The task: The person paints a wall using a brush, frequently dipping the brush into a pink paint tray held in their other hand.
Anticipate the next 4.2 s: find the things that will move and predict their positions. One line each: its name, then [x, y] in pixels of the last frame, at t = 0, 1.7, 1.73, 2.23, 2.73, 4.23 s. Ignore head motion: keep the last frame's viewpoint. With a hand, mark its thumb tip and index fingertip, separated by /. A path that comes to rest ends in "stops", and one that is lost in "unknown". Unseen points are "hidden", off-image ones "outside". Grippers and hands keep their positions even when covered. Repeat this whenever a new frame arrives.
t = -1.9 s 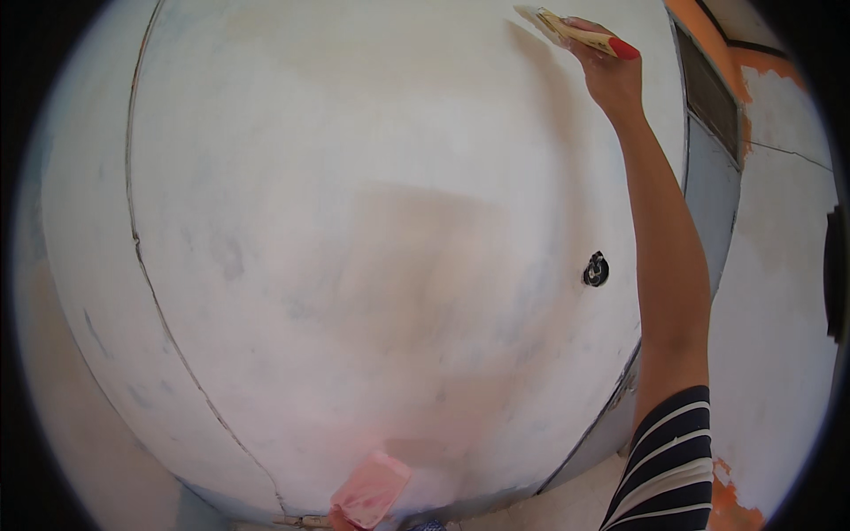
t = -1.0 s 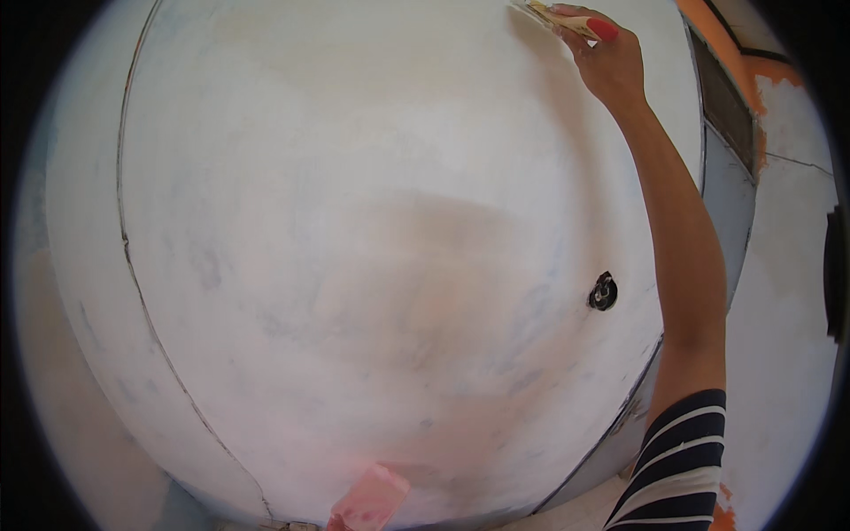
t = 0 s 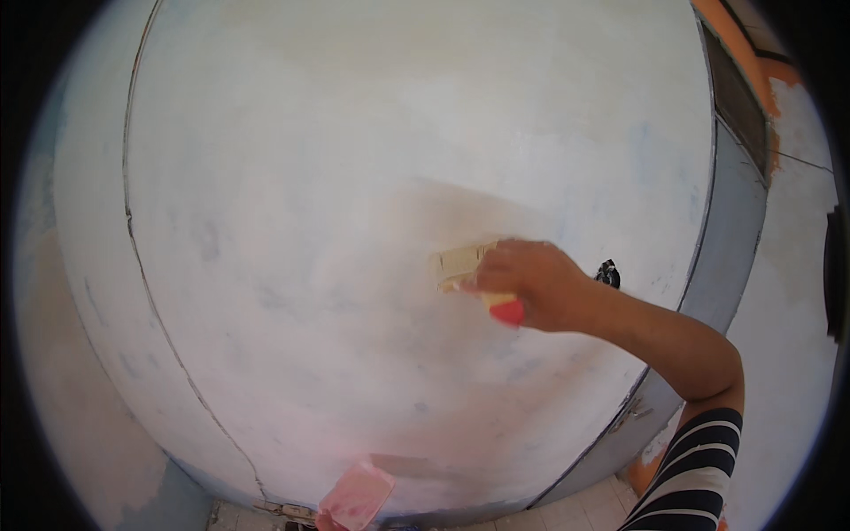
wooden paintbrush with red tip: [473, 279] [531, 195] [549, 148] [557, 161] [574, 50] [409, 520]
pink plastic paint tray: [357, 495] [349, 491] [352, 490] [354, 501] [353, 503] [363, 514]
right hand: [495, 280]/[469, 267] [527, 208]/[523, 194] [549, 162]/[546, 148] [558, 179]/[550, 162] [572, 68]/[574, 62] [413, 516]/[419, 509]

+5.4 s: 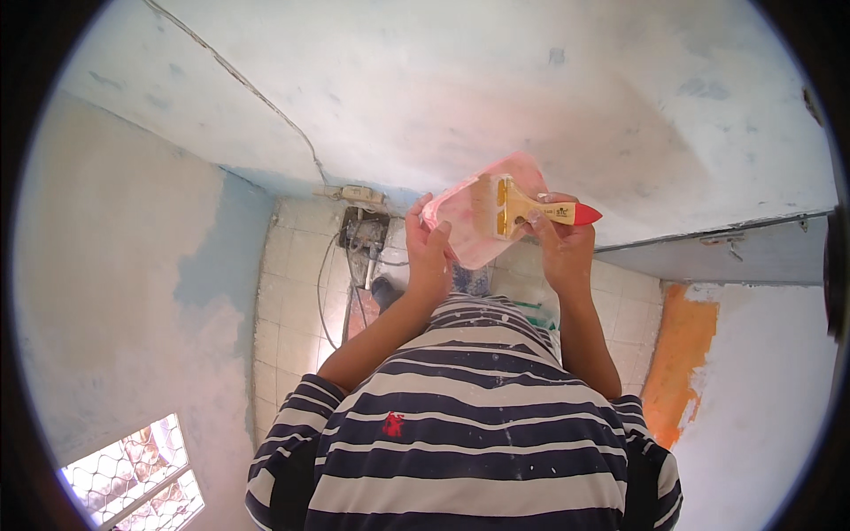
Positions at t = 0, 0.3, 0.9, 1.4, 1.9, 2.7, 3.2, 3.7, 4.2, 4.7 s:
wooden paintbrush with red tip: [529, 208] [536, 215] [466, 223] [361, 250] [344, 246] [350, 222] [331, 209] [308, 207] [305, 205] [272, 221]
pink plastic paint tray: [483, 211] [479, 214] [438, 216] [397, 224] [385, 232] [373, 218] [344, 193] [325, 190] [320, 203] [323, 213]
left hand: [447, 225]/[431, 196] [436, 223]/[426, 197] [377, 196]/[396, 184] [344, 194]/[377, 183] [335, 205]/[366, 187] [318, 192]/[353, 185] [293, 201]/[315, 170] [279, 203]/[293, 173] [262, 189]/[295, 169] [276, 184]/[307, 173]
right hand: [535, 214]/[541, 198] [548, 220]/[561, 200] [479, 243]/[479, 230] [375, 270]/[361, 252] [353, 273]/[336, 256] [357, 242]/[353, 225] [336, 211]/[361, 187] [312, 211]/[320, 193] [320, 209]/[314, 189] [280, 214]/[280, 194]

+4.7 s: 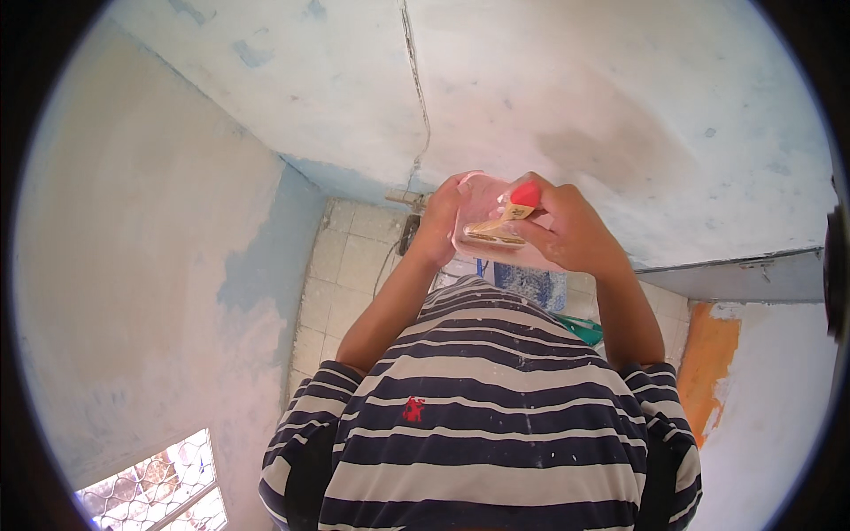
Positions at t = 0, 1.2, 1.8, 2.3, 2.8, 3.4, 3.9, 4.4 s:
wooden paintbrush with red tip: [505, 224] [513, 213] [612, 199] [657, 234] [709, 248] hidden hidden hidden
pink plastic paint tray: [511, 223] [517, 223] [524, 213] [583, 199] [638, 201] [615, 225] [606, 212] hidden
left hand: [462, 182]/[484, 177] [469, 187]/[492, 184] [464, 181]/[495, 180] [524, 160]/[554, 163] [601, 167]/[619, 168] [586, 201]/[599, 202] [577, 208]/[589, 204] unknown
right hand: [520, 220]/[520, 197] [530, 222]/[529, 201] [638, 211]/[655, 195] [678, 255]/[696, 250] [722, 271]/[736, 269] unknown

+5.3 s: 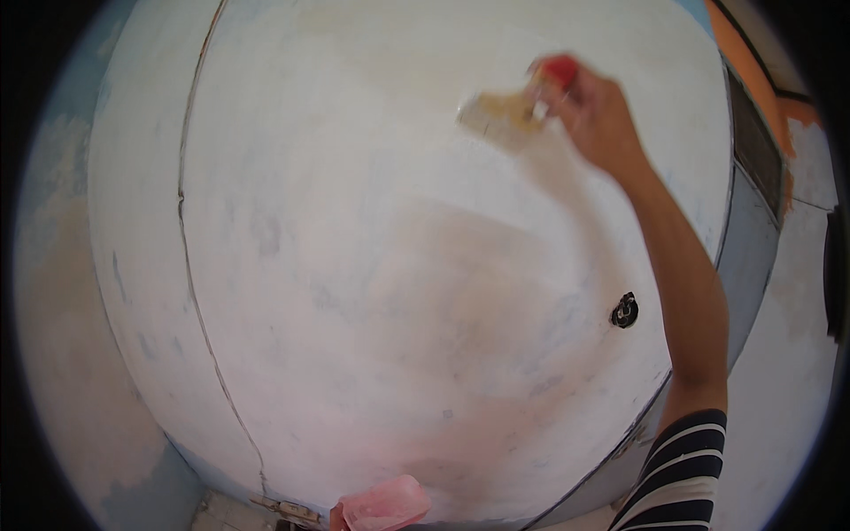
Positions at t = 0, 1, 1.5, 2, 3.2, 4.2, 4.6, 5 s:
wooden paintbrush with red tip: [518, 105] [578, 75] [609, 60] [539, 266] [655, 108] outside outside outside
pink plastic paint tray: hidden [373, 517] [391, 517] [396, 521] [408, 518] outside outside outside
right hand: [541, 91]/[539, 79] [600, 73]/[595, 56] [627, 64]/[621, 55] [566, 271]/[561, 257] [672, 118]/[670, 107] outside outside outside

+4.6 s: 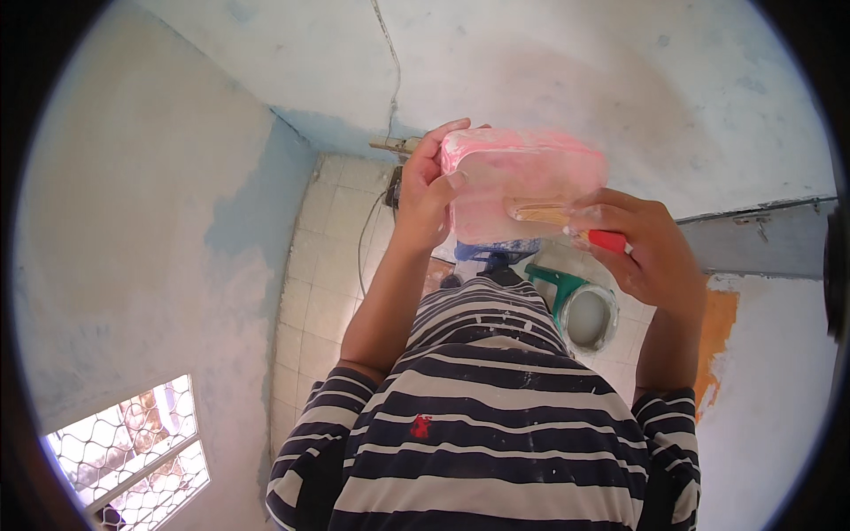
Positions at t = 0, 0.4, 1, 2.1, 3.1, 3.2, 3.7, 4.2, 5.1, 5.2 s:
wooden paintbrush with red tip: [560, 219] [518, 240] [500, 226] [585, 124] [637, 118] [649, 123] [639, 122] hidden hidden hidden
pink plastic paint tray: [523, 185] [506, 194] [504, 186] [566, 116] [614, 123] [618, 123] [617, 121] [577, 125] [528, 95] [530, 94]
left hand: [459, 170]/[464, 122] [436, 174]/[446, 139] [434, 165]/[451, 143] [511, 90]/[512, 76] [581, 88]/[578, 79] [585, 85]/[582, 77] [584, 83]/[578, 76] [530, 95]/[549, 101] [473, 80]/[498, 86] [475, 79]/[500, 84]
right hand: [591, 239]/[580, 222] [556, 246]/[542, 230] [530, 247]/[510, 234] [608, 152]/[599, 135] [654, 133]/[650, 119] stops

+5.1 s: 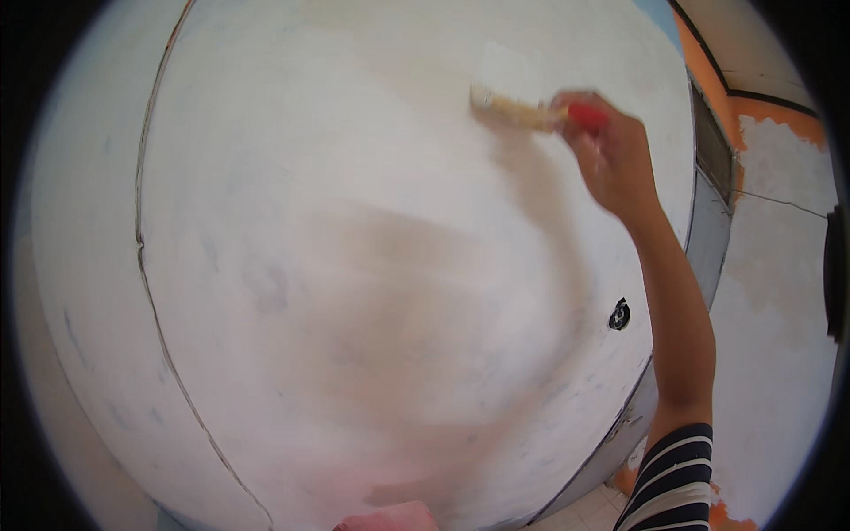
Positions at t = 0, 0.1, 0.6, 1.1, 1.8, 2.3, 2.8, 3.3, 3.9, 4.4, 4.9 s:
wooden paintbrush with red tip: [534, 115] [528, 163] [574, 27] [541, 109] [468, 281] [532, 58] [525, 75] [436, 350] [532, 80] [523, 225] [584, 110]
pink plastic paint tray: [388, 519] [389, 518] [388, 521] [389, 522] [381, 525] [382, 525] [384, 529] outside hidden hidden outside
left hand: [339, 523]/[360, 519] [340, 522]/[361, 518] [342, 527]/[362, 522] [342, 530]/[361, 525] [336, 529]/[354, 524] outside/[355, 526] outside/[357, 528] [326, 530]/[346, 529] unknown
right hand: [562, 116]/[558, 104] [552, 154]/[549, 146] [595, 24]/[594, 20] [569, 95]/[565, 86] [496, 277]/[488, 253] [559, 59]/[553, 47] [548, 59]/[548, 53] [467, 362]/[451, 353] [552, 92]/[551, 77] [559, 223]/[555, 213] [603, 124]/[604, 110]

